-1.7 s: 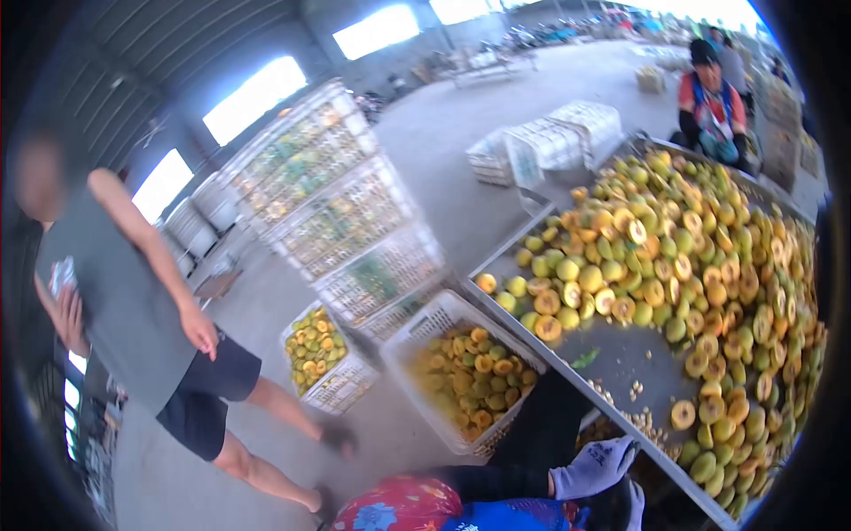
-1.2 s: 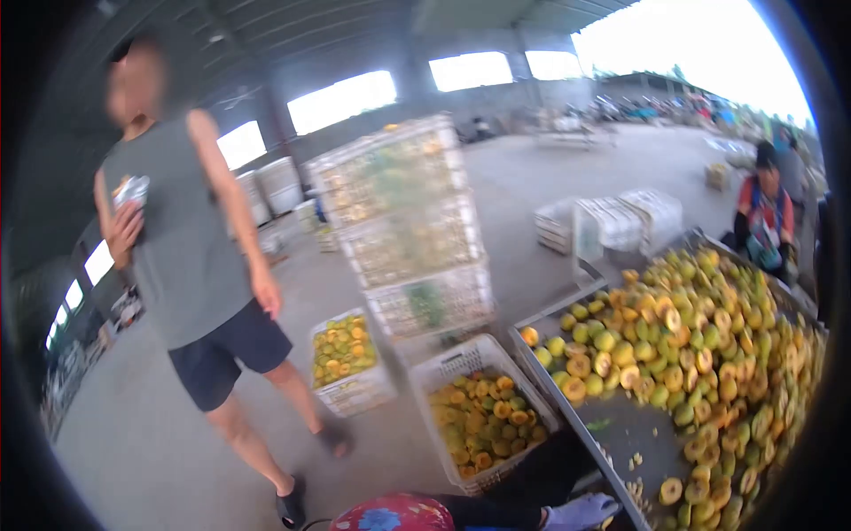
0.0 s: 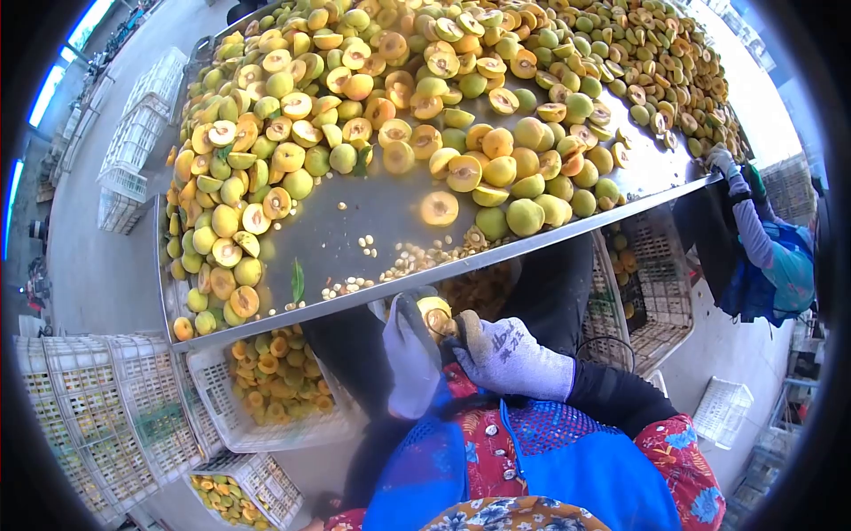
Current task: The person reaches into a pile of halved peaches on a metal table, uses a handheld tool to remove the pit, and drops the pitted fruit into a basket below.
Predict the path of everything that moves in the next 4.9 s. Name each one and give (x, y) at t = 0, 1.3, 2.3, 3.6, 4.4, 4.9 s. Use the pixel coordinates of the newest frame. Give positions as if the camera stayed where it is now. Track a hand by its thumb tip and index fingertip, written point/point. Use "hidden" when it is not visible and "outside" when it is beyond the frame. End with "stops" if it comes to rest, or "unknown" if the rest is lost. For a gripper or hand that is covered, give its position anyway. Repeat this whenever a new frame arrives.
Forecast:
wooden-handled pitting tool: (449, 328) (476, 342) (478, 334) (484, 336) (473, 328) (467, 329)
yellow peach half: (433, 315) (460, 326) (458, 323) (462, 321) (452, 316) (456, 307)
left hand: (401, 301)/(428, 296) (442, 313)/(444, 307) (443, 316)/(438, 294) (445, 306)/(450, 307) (424, 294)/(447, 292) (434, 301)/(447, 280)
right hand: (457, 353)/(468, 329) (470, 350)/(476, 360) (470, 349)/(484, 341) (473, 342)/(476, 366) (472, 350)/(485, 333) (462, 344)/(467, 335)

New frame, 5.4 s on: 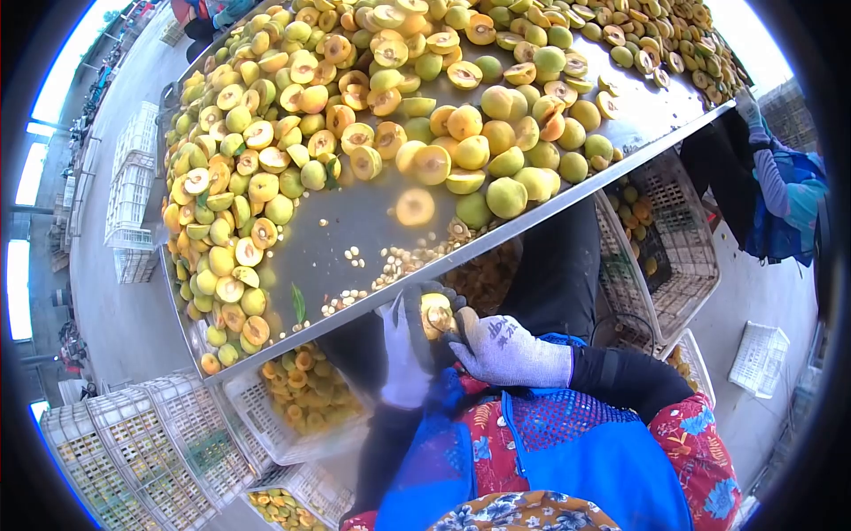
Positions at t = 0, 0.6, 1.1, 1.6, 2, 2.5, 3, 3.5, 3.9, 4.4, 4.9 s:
wooden-handled pitting tool: (453, 332) (455, 333) (469, 332) (478, 337) (481, 336) (486, 337) (473, 340) (477, 317) (499, 311) (462, 310) (458, 324)
yellow peach half: (435, 315) (430, 318) (444, 314) (443, 312) (456, 309) (455, 312) (403, 320) hidden hidden hidden hidden
yellow peach half: (415, 207) (415, 207) (415, 207) (415, 207) (415, 207) (415, 207) (415, 207) (415, 205) (405, 246) (441, 294) (439, 304)
left hand: (416, 291)/(438, 293) (402, 306)/(429, 302) (419, 305)/(444, 298) (418, 296)/(450, 297) (432, 289)/(463, 294) (428, 293)/(461, 296) (365, 308)/(384, 305) (413, 217)/(383, 196) (414, 246)/(403, 227) (413, 279)/(430, 264) (413, 294)/(422, 284)
right hand: (452, 346)/(466, 324) (446, 345)/(454, 340) (454, 339)/(454, 361) (466, 313)/(467, 344) (473, 312)/(479, 345) (475, 313)/(480, 343) (460, 317)/(460, 346) (465, 317)/(461, 309) (491, 288)/(473, 315) (466, 327)/(480, 305) (462, 345)/(473, 319)

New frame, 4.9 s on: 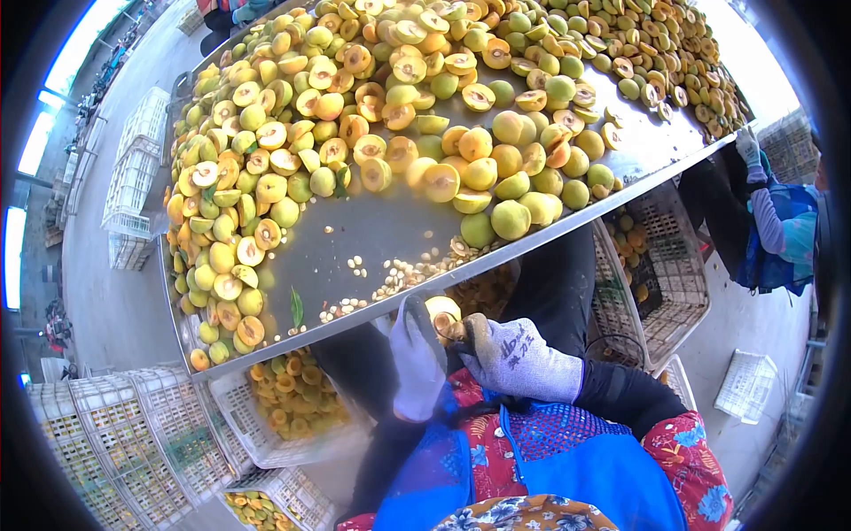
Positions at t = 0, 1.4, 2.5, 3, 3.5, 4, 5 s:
wooden-handled pitting tool: (459, 337) hidden (413, 170) (463, 321) (461, 328) (466, 321) (494, 348)
yellow peach half: hidden hidden (286, 178) (426, 297) (442, 312) (443, 316) (461, 319)
left hand: (418, 306)/(425, 297) (203, 289)/(183, 279) (286, 184)/(280, 171) (378, 280)/(417, 270) (416, 302)/(425, 293) (418, 307)/(423, 298) (448, 316)/(446, 299)
right hand: (462, 358)/(474, 334) (505, 247)/(505, 221) (413, 200)/(394, 160) (475, 337)/(474, 311) (462, 345)/(467, 325) (468, 346)/(482, 327) (493, 324)/(494, 359)

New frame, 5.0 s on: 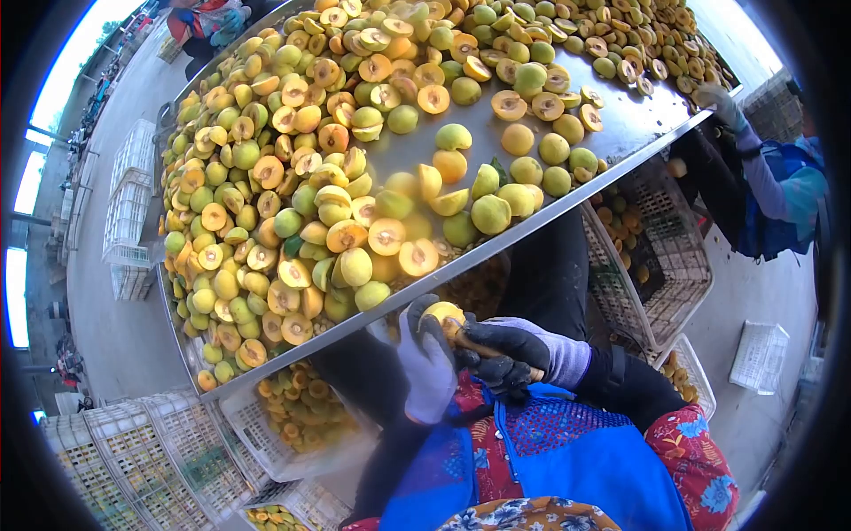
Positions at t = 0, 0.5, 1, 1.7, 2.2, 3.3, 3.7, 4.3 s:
wooden-handled pitting tool: (476, 346) (481, 343) (469, 326) (436, 329) (470, 340) (454, 339) (460, 331) (434, 342)
yellow peach half: (443, 320) (364, 353) hidden hidden hidden hidden hidden hidden
orange peach half: (347, 236) (347, 236) (347, 236) (411, 313) (435, 317) (303, 394) hidden hidden
pale yellow peach half: (294, 273) (294, 273) (294, 273) (294, 273) (294, 273) (294, 273) (299, 273) (414, 330)
left hand: (428, 318)/(427, 301) (348, 349)/(338, 341) (344, 241)/(325, 221) (408, 325)/(392, 305) (439, 325)/(435, 302) (310, 388)/(267, 383) (310, 275)/(287, 267) (382, 320)/(402, 307)
right hand: (474, 323)/(476, 358) (476, 330)/(479, 361) (468, 327)/(470, 342) (439, 348)/(444, 331) (465, 318)/(468, 353) (453, 339)/(453, 349) (460, 340)/(460, 334) (437, 359)/(448, 341)

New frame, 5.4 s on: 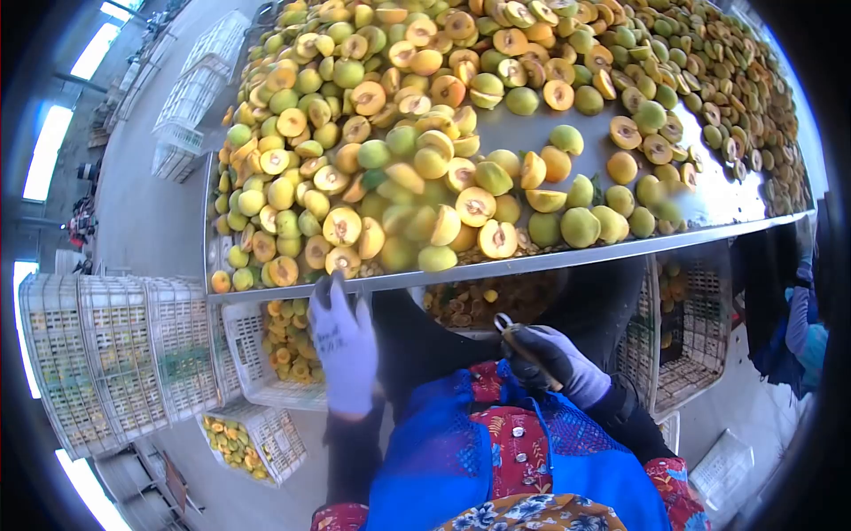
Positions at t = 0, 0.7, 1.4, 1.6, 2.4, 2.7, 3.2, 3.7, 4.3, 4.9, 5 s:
wooden-handled pitting tool: (520, 345) (503, 320) (506, 331) (505, 328) (509, 346) (514, 341) (510, 344) (525, 362) (530, 352) (506, 325) (504, 325)
yellow peach half: hidden (465, 284) (490, 311) (486, 312) (493, 334) (493, 329) (496, 328) (511, 324) (335, 306) hidden hidden
yellow-green peach half: (436, 259) (436, 259) (436, 259) (436, 259) (436, 259) (436, 259) (436, 259) (436, 259) (436, 259) (454, 282) (467, 291)
left hand: (370, 298)/(350, 275) (449, 262)/(470, 265) (468, 293)/(475, 288) (464, 290)/(475, 286) (482, 326)/(492, 293) (494, 343)/(494, 278) (483, 322)/(493, 288) (502, 302)/(512, 307) (370, 306)/(349, 288) (435, 256)/(455, 253) (446, 268)/(471, 263)
right hand: (519, 327)/(514, 354) (506, 342)/(514, 326) (501, 352)/(511, 334) (503, 353)/(515, 332) (509, 365)/(523, 344) (513, 362)/(524, 341) (503, 366)/(510, 355) (516, 339)/(509, 371) (529, 330)/(510, 351) (509, 346)/(512, 326) (508, 348)/(515, 325)

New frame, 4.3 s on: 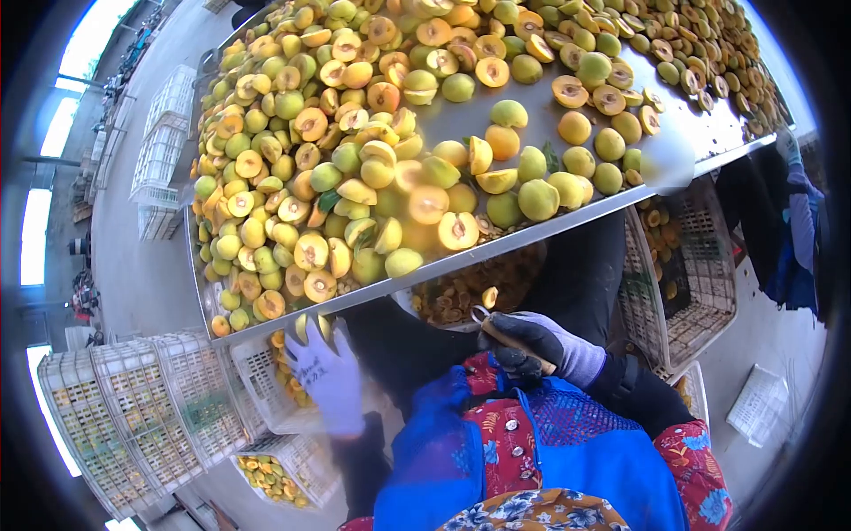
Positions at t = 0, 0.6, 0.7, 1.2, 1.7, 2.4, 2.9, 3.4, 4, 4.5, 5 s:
wooden-handled pitting tool: (505, 337) (473, 315) (469, 316) (473, 327) (486, 328) (480, 334) (484, 336) (501, 349) (512, 331) (508, 340) (485, 322)
yellow-green peach half: (403, 263) (419, 283) (432, 289) (454, 306) (465, 308) (458, 315) (460, 314) (465, 314) hidden hidden hidden
yellow-orange peach half: (338, 256) (338, 256) (338, 256) (338, 256) (338, 256) (338, 256) (338, 256) (338, 256) (338, 256) (335, 253) (452, 308)
left hand: (343, 322)/(321, 309) (386, 263)/(408, 256) (399, 273)/(425, 262) (430, 290)/(442, 283) (447, 301)/(456, 287) (438, 296)/(460, 296) (445, 306)/(455, 294) (447, 302)/(468, 296) (353, 321)/(341, 311) (345, 267)/(325, 236) (446, 314)/(434, 278)
right hand: (499, 316)/(485, 340) (478, 336)/(481, 315) (477, 338)/(481, 314) (475, 341)/(481, 328) (483, 344)/(486, 344) (481, 354)/(495, 332) (479, 351)/(487, 360) (491, 327)/(493, 361) (503, 309)/(498, 345) (499, 313)/(487, 343) (484, 338)/(486, 329)

